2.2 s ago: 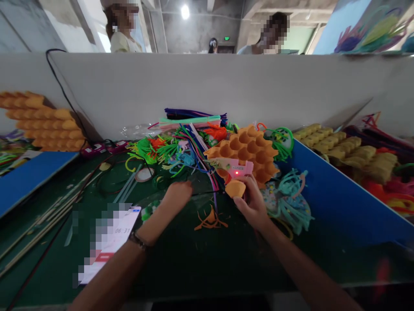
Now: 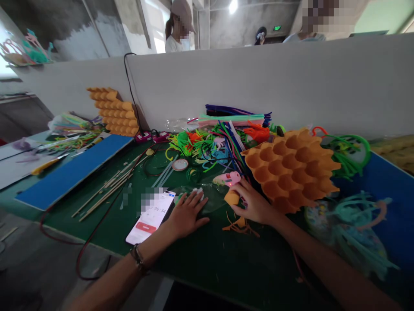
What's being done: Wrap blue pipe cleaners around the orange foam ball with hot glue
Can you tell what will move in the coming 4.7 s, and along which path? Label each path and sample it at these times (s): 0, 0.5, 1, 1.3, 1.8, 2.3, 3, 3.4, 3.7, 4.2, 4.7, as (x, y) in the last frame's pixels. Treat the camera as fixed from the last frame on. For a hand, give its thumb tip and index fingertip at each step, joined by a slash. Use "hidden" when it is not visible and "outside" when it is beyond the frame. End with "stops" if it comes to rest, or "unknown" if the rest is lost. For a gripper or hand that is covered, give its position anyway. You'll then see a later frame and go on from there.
orange foam ball: (232, 198) (229, 193) (224, 191) (223, 190) (222, 196) (238, 216) (227, 226) (215, 218) (211, 227) (213, 231) (213, 231)
orange egg-crate foam sheet: (291, 168) (291, 168) (291, 168) (291, 168) (291, 168) (291, 168) (291, 168) (295, 162) (300, 159) (348, 126) (293, 114)
clear plastic bag with green and white pieces: (189, 197) (193, 190) (188, 180) (187, 177) (194, 175) stops
left hand: (208, 219)/(207, 200) (210, 201)/(213, 188) (200, 182)/(207, 177) (198, 186)/(204, 176) (197, 199)/(199, 190) (210, 232)/(213, 204) (223, 232)/(229, 225) (211, 222)/(221, 203) (209, 228)/(218, 204) (211, 198)/(213, 196) (240, 167)/(231, 141)
right hand: (232, 205)/(229, 196) (229, 201)/(226, 192) (223, 199)/(222, 191) (221, 197)/(220, 190) (221, 203)/(219, 193) (240, 226)/(234, 213) (236, 227)/(228, 213) (271, 193)/(265, 184) (279, 188)/(267, 181) (349, 163)/(353, 144) (303, 169)/(289, 150)

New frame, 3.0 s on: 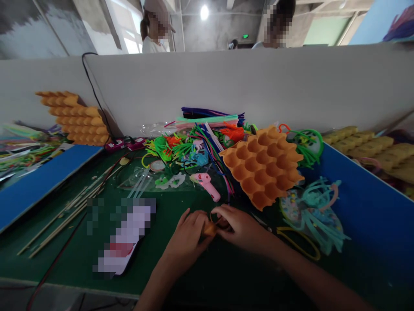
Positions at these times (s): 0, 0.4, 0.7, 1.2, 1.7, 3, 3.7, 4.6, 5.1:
orange foam ball: (210, 229) (198, 223) (194, 233) (196, 237) stops
orange egg-crate foam sheet: (263, 164) (265, 158) (269, 154) (301, 122) (253, 114) (183, 126) (177, 133) hidden hidden
bundle of multicolored pipe cleaners: (215, 155) (215, 155) (215, 155) (215, 155) (215, 155) (225, 164) (237, 138) (238, 149) (238, 149)
left hand: (205, 236)/(211, 228) (194, 228)/(202, 207) (192, 234)/(199, 208) (187, 204)/(190, 201) (210, 169)/(202, 143) (179, 134)/(178, 133) (176, 140)/(180, 140) unknown
right hand: (218, 229)/(210, 215) (248, 189)/(242, 181) (255, 184)/(244, 178) (305, 154)/(306, 138) (267, 165)/(255, 148) (231, 179)/(239, 172) (255, 159)/(257, 146) (250, 167)/(252, 161) (253, 168)/(255, 161)

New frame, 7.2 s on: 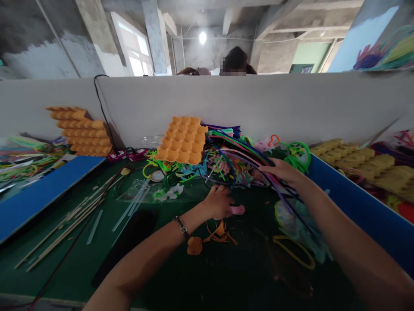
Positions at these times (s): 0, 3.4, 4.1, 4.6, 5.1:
pink hot glue gun: (231, 209) (221, 208) (221, 208) (226, 202) (224, 202)
bundle of multicolored pipe cleaners: (248, 155) (254, 158) (254, 175) stops
blue pipe cleaner: hidden hidden (199, 201) (210, 202) (222, 202)
right hand: (256, 167)/(256, 165) (266, 178)/(275, 157) (237, 212)/(230, 207) (240, 200)/(234, 195) (227, 208)/(221, 202)

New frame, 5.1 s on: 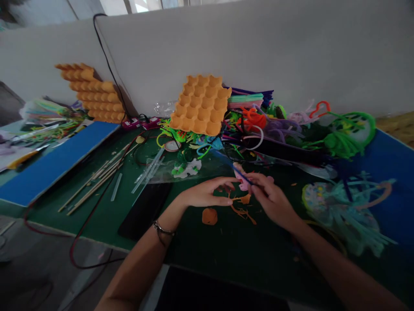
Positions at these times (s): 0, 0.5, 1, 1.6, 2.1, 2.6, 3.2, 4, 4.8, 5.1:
pink hot glue gun: (245, 179) (244, 180) (244, 180) (235, 197) (233, 186) (236, 178) (237, 176) (208, 165) (207, 170) (207, 171)
blue pipe cleaner: (245, 178) (253, 175) (249, 178) (239, 194) (239, 189) (240, 186) (237, 191) (275, 166) (260, 170) (257, 172)
left hand: (233, 202)/(241, 184) (223, 220)/(232, 193) (221, 176)/(224, 179) (204, 161)/(208, 158) (228, 168)/(228, 178) (230, 171)/(232, 191) (248, 192)/(252, 194) (222, 172)/(220, 179) (224, 175)/(216, 186) (225, 174)/(217, 187)
right hand: (250, 185)/(243, 178) (265, 183)/(258, 182) (256, 184)/(251, 181) (252, 194)/(245, 190) (250, 191)/(247, 185) (250, 188)/(249, 183) (244, 198)/(242, 188) (277, 177)/(270, 182) (261, 179)/(257, 186) (259, 181)/(254, 189)

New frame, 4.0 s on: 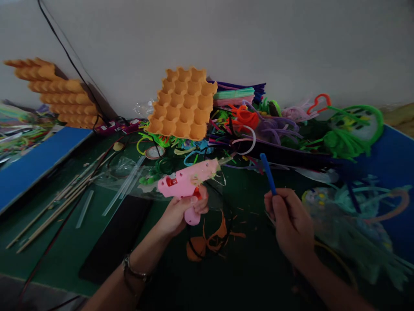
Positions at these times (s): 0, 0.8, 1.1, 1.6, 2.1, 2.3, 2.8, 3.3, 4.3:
pink hot glue gun: (189, 181) (189, 187) (189, 187) (191, 189) (190, 190) (190, 191) (190, 191) stops
blue pipe cleaner: (270, 180) (253, 184) (248, 187) (248, 187) (248, 188) (248, 189) (248, 189) (248, 189) (249, 192)
left hand: (202, 196)/(202, 201) (204, 200)/(197, 211) (205, 200)/(198, 212) (206, 201)/(194, 219) (205, 206)/(193, 219) (204, 207)/(193, 219) (205, 205)/(194, 220) (203, 207)/(190, 223) (202, 209)/(189, 225)
right hand: (273, 195)/(264, 201) (253, 197)/(249, 204) (250, 200)/(245, 209) (252, 202)/(247, 210) (251, 204)/(247, 214) (251, 205)/(247, 214) (251, 204)/(246, 213) (251, 204)/(246, 213) (253, 207)/(248, 217)

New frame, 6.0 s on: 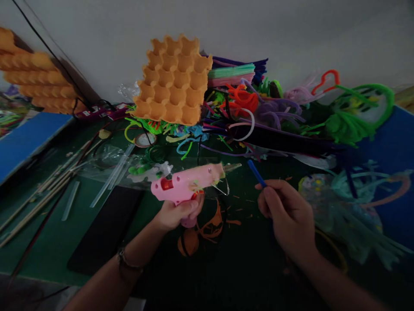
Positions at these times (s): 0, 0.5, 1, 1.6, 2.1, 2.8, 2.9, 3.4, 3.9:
pink hot glue gun: (188, 183) (190, 188) (185, 184) (189, 187) (191, 187) (191, 182) (191, 180) (209, 186) (226, 185)
blue pipe cleaner: (259, 177) (258, 179) (261, 177) (256, 180) (255, 181) (254, 184) (256, 184) (281, 174) (272, 171)
left hand: (200, 203)/(189, 215) (206, 207)/(188, 221) (200, 200)/(187, 220) (204, 205)/(185, 224) (205, 204)/(184, 222) (206, 197)/(187, 217) (207, 195)/(189, 216) (220, 197)/(218, 212) (238, 192)/(228, 205)
right hand: (265, 187)/(256, 191) (262, 191)/(255, 195) (263, 189)/(256, 193) (262, 192)/(251, 192) (261, 195)/(251, 197) (262, 196)/(251, 197) (261, 195)/(251, 197) (284, 183)/(273, 183) (276, 182)/(267, 184)

